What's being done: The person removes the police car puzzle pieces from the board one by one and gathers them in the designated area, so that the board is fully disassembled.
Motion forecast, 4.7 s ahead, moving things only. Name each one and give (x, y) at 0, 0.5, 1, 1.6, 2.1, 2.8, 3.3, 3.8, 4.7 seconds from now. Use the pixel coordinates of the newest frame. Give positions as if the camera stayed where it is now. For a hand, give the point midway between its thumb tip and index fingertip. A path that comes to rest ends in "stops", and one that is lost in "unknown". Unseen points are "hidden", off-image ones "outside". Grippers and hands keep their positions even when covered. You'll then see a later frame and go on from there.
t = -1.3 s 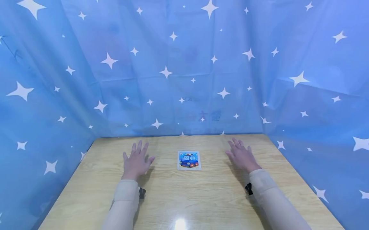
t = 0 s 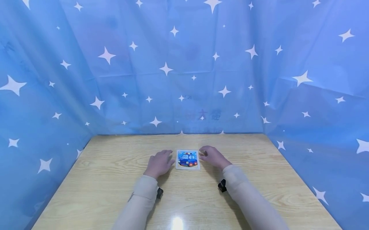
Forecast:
left hand: (177, 156) (184, 157) (183, 158) (184, 159) stops

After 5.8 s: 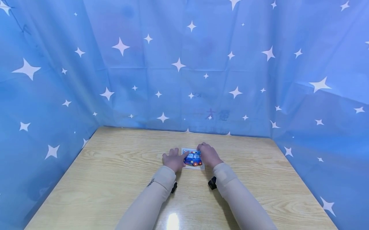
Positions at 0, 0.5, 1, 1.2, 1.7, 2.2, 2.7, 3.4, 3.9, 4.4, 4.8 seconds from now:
light blue corner puzzle piece: (198, 153) (198, 153) (199, 152) (201, 152) (207, 152) (222, 153) (235, 153) (243, 155) stops
right hand: (204, 153) (203, 153) (204, 152) (206, 152) (212, 153) (227, 152) (241, 153) (249, 155) (249, 156) (247, 150) (228, 147)

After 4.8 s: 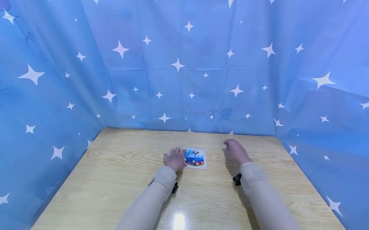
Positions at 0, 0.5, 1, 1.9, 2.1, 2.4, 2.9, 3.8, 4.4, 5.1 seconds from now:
right hand: (229, 147) (208, 149) (202, 152) (200, 153) (200, 153) (200, 153) (200, 153) stops

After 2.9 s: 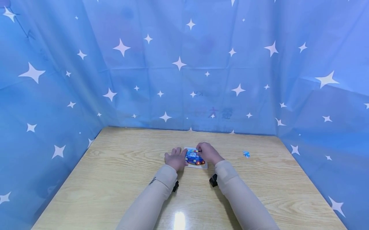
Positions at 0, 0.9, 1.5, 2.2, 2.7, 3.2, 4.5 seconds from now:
puzzle piece with police siren: (195, 151) (197, 151) (197, 152) (197, 152) (197, 152) (204, 151) (232, 152)
right hand: (201, 152) (204, 152) (204, 153) (203, 154) (204, 154) (209, 153) (238, 154)

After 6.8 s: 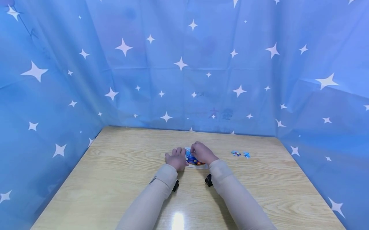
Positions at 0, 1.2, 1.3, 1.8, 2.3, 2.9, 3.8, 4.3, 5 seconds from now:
light blue corner puzzle piece: (189, 151) (189, 152) (188, 152) (189, 152) (189, 151) (191, 151) (205, 150) (213, 152) (223, 152)
right hand: (196, 154) (194, 151) (195, 151) (195, 151) (195, 151) (197, 150) (211, 150) (220, 151) (229, 151)

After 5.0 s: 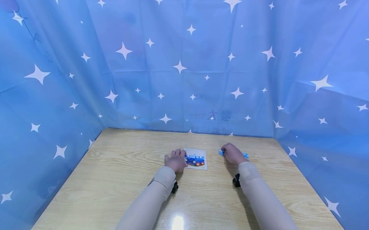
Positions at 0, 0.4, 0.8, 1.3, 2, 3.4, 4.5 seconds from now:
right hand: (227, 152) (229, 153) (230, 149) (212, 158) (206, 162) stops

